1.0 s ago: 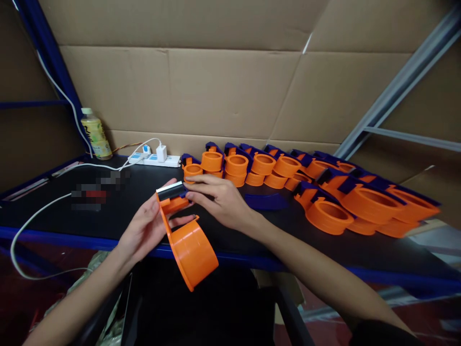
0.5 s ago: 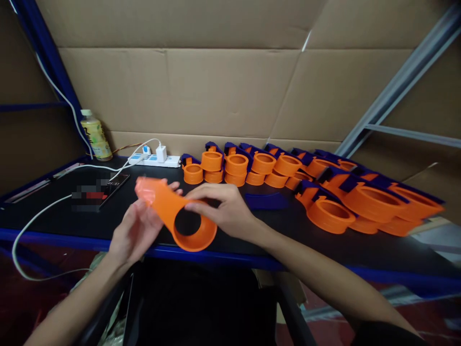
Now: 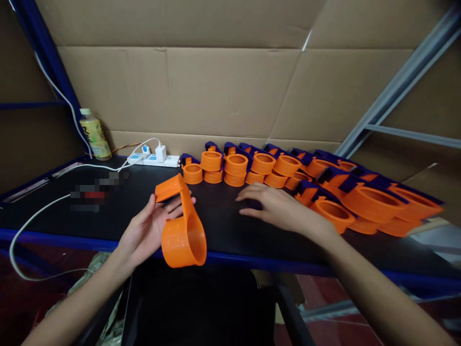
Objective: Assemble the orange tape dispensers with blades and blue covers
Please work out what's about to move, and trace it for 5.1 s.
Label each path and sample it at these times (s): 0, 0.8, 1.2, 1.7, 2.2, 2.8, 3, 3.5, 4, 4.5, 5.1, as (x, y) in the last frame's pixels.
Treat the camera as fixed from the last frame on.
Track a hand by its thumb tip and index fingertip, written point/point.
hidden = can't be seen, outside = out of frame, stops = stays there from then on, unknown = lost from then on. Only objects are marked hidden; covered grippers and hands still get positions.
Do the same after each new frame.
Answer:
orange tape dispenser with blade: (181, 223) (181, 233) (174, 236) (167, 236) (164, 232) (169, 231) (168, 229) (160, 234) (162, 240) (161, 206) (163, 180)
blue plastic cover: (241, 202) (203, 202) (188, 205) (182, 212) (176, 211) (182, 213) (185, 220) (187, 243) (183, 246) (168, 192) (166, 169)
left hand: (156, 192)/(174, 197) (156, 208)/(172, 197) (154, 205)/(164, 200) (150, 202)/(153, 206) (146, 203)/(146, 192) (155, 211)/(153, 189) (163, 225)/(153, 192) (171, 263)/(157, 200) (176, 272)/(165, 206) (152, 191)/(147, 179) (158, 200)/(153, 182)
right hand: (242, 212)/(235, 201) (203, 210)/(192, 184) (178, 218)/(182, 189) (173, 223)/(183, 197) (167, 219)/(177, 196) (171, 225)/(177, 200) (170, 240)/(177, 208) (185, 224)/(191, 217) (190, 218)/(191, 223) (179, 207)/(170, 186) (160, 187)/(168, 178)

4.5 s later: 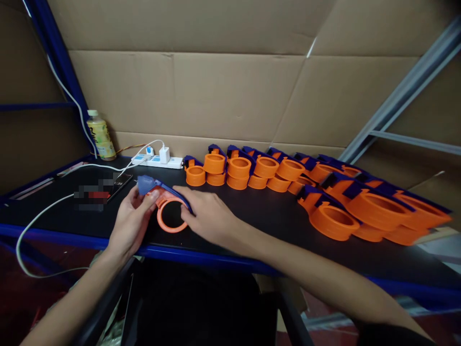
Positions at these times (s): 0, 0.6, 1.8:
orange tape dispenser with blade: (166, 207) (167, 181) (170, 170)
blue plastic cover: (173, 193) (170, 170) (170, 159)
left hand: (157, 192)/(151, 180) (162, 201)/(157, 183) (114, 200)/(107, 190)
right hand: (182, 208)/(174, 187) (164, 188)/(171, 180) (172, 217)/(159, 211)

